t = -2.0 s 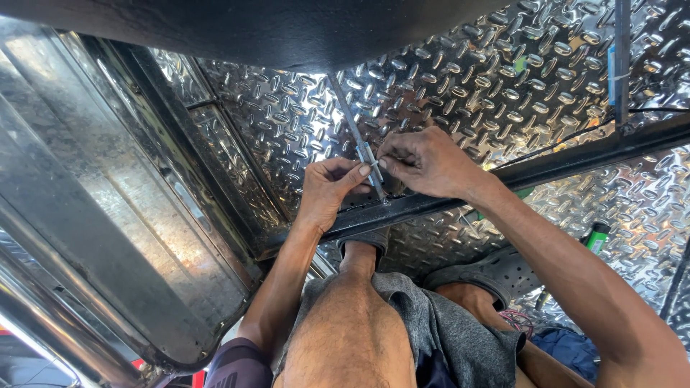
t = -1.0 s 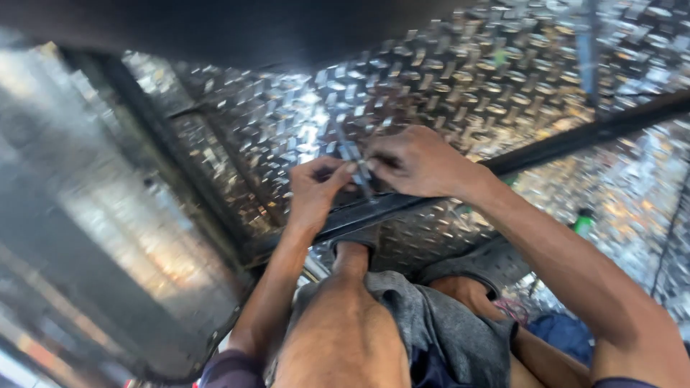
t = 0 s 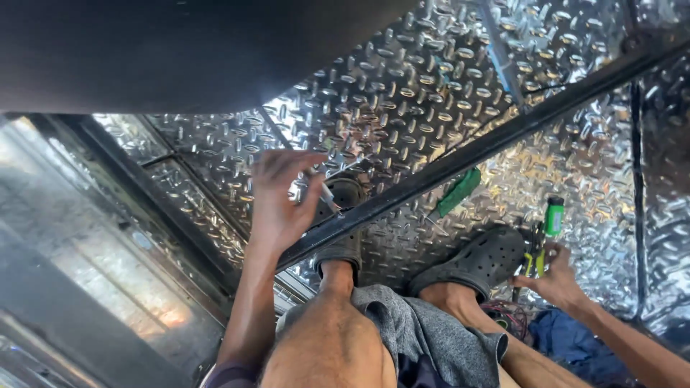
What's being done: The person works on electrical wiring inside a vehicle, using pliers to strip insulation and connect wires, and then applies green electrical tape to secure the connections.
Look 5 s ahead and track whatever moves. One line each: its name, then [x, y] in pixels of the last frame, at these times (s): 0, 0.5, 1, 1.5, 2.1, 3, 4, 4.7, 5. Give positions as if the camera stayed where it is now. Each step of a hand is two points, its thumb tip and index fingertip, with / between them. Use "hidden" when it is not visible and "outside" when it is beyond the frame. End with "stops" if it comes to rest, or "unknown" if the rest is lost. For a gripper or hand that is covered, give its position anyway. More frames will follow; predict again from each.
yellow-handled pliers: [534, 257] [451, 262] [342, 230] [322, 215] [323, 213] [532, 260] [527, 272] stops
white zip tie: [341, 172] [328, 160] [324, 164] [320, 160] [322, 163] hidden hidden hidden hidden
thin black wire: [474, 131] [474, 131] [474, 131] [474, 131] [474, 131] [474, 131] [474, 131] [528, 87] [538, 86]
left hand: [323, 176]/[323, 160] [329, 170]/[331, 164] [332, 159]/[333, 159] [327, 158]/[329, 158] [327, 160]/[328, 159] [416, 250]/[435, 222] [536, 167]/[498, 123] [669, 63]/[655, 58] outside
right hand: [508, 281]/[549, 245] [445, 299]/[441, 235] [315, 256]/[357, 212] [283, 231]/[340, 202] [299, 227]/[334, 196] [521, 280]/[557, 259] [632, 127]/[623, 112] [678, 43]/[685, 38] [686, 42]/outside

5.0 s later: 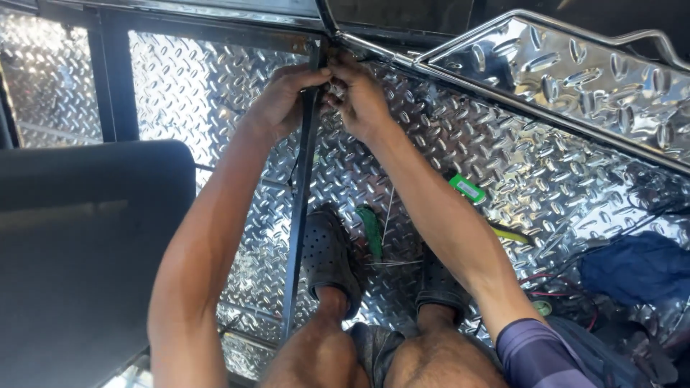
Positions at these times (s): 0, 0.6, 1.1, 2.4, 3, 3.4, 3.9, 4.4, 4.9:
white zip tie: [388, 213] [388, 213] [388, 213] [388, 213] [388, 213] [388, 213] [388, 213] [388, 213] [409, 142]
thin black wire: [295, 164] [305, 156] [306, 162] [312, 162] [313, 161] [313, 160] [305, 160] [296, 159] [292, 160]
left hand: [333, 78]/[336, 79] [320, 49]/[321, 60] [324, 58]/[313, 71] [318, 60]/[321, 39] [298, 54]/[311, 42] [295, 47]/[305, 50] [281, 51]/[302, 59] [280, 65]/[290, 43] [287, 68]/[310, 35]
right hand: [330, 65]/[322, 54] [351, 103]/[336, 73] [350, 98]/[342, 51] [374, 84]/[364, 55] [362, 103]/[357, 55] [355, 90]/[363, 71] [361, 88]/[345, 60] [403, 203]/[380, 196] [401, 150]/[408, 164]

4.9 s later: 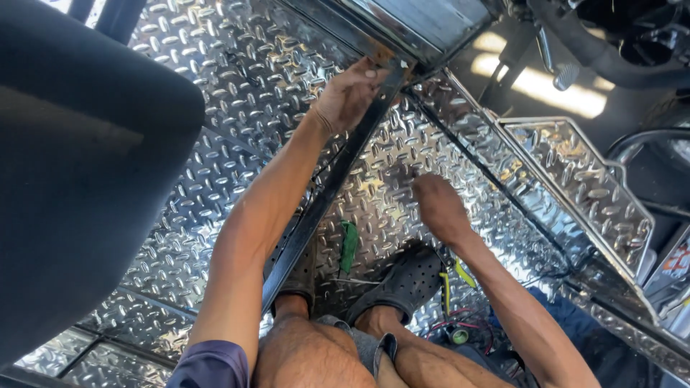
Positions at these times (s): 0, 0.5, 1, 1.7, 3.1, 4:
white zip tie: [415, 179] [428, 83] [430, 98] [412, 78] [420, 60] [410, 58]
left hand: [379, 77]/[373, 52] [373, 77]/[373, 65] [370, 74]/[380, 63] [375, 72]/[390, 69] stops
right hand: [414, 184]/[410, 198] [441, 74]/[433, 63] [418, 63]/[418, 59] [400, 67]/[405, 57] [442, 76]/[440, 69] [437, 76]/[431, 66]

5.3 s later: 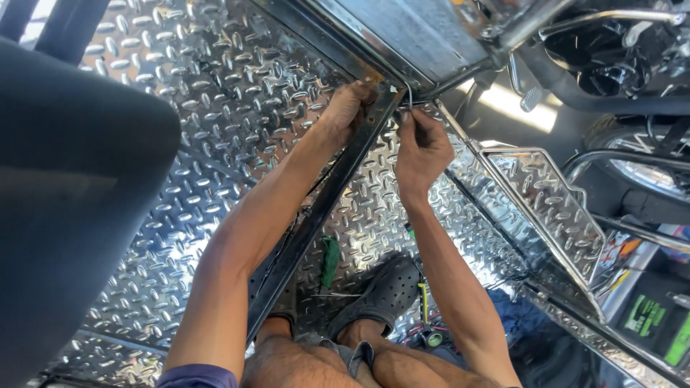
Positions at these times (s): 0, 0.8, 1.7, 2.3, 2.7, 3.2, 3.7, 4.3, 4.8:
white zip tie: [409, 95] [403, 90] [396, 88] [405, 92] stops
thin black wire: [322, 178] hidden hidden [305, 190] [299, 191] [309, 184] [311, 186] stops
left hand: [380, 96]/[369, 96] [379, 103]/[375, 105] [354, 86]/[350, 94] [374, 96]/[353, 109] [376, 105]/[365, 104] [378, 103]/[378, 94] [383, 103]/[381, 97] [386, 109]/[385, 112] [387, 112]/[392, 111]
right hand: [405, 116]/[409, 109] [401, 104]/[400, 108] [397, 103]/[399, 106] [404, 103]/[404, 107] [401, 112]/[408, 109] [404, 115]/[408, 108] [404, 114]/[407, 109] [397, 115]/[406, 108] [398, 114]/[402, 108]

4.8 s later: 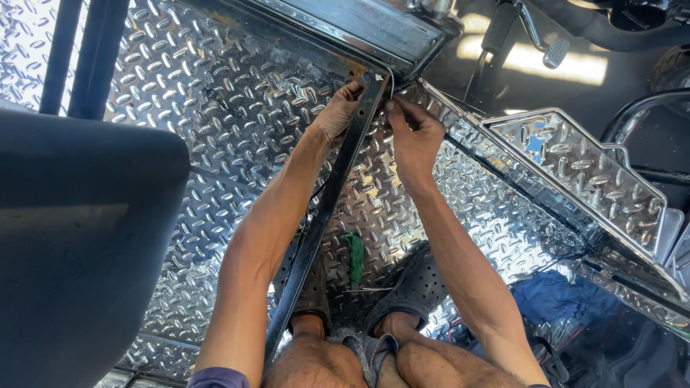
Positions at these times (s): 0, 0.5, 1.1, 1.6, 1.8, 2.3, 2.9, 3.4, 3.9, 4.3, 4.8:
white zip tie: [391, 80] [390, 80] [391, 80] [390, 77] [390, 80] hidden hidden [379, 70] [378, 73] [373, 61] [384, 77]
left hand: [379, 102]/[383, 100] [370, 93]/[370, 96] [362, 97]/[365, 94] [367, 92]/[368, 88] [367, 95]/[370, 90] [371, 86]/[367, 90] [377, 88]/[375, 93] [367, 92]/[366, 88] [365, 94]/[364, 92] [353, 95]/[357, 93] [388, 68]/[386, 70]
right hand: [384, 103]/[388, 95] [391, 113]/[396, 118] [393, 109]/[397, 115] [391, 109]/[391, 111] [390, 111]/[391, 113] [409, 103]/[394, 106] [385, 95]/[372, 108] [391, 107]/[383, 108] [383, 113]/[385, 105] [374, 95]/[364, 97] [374, 100]/[376, 103]

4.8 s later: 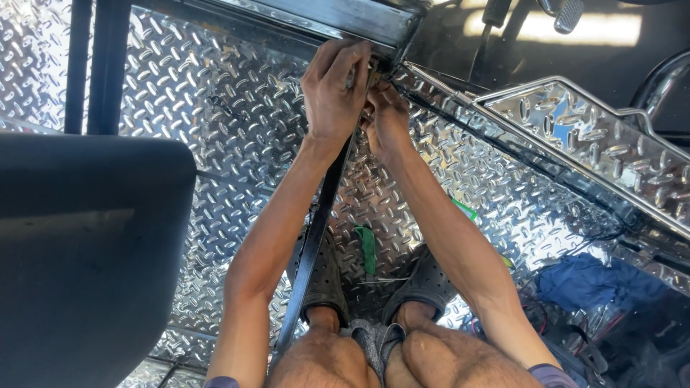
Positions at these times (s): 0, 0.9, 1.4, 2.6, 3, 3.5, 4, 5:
white zip tie: [370, 61] [364, 65] [382, 79] [382, 81] [382, 80] [382, 81] [375, 83] hidden
left hand: [369, 51]/[367, 53] [356, 59]/[355, 54] [387, 69]/[384, 71] [381, 75]/[386, 74] [379, 76]/[383, 74] [378, 77]/[382, 75] [367, 92]/[376, 77] [362, 90]/[374, 72]
right hand: [367, 86]/[368, 89] [374, 91]/[373, 99] [382, 94]/[376, 95] [376, 87]/[376, 82] [376, 87]/[375, 81] [376, 87]/[375, 81] [375, 92]/[375, 79] [384, 81]/[381, 83]

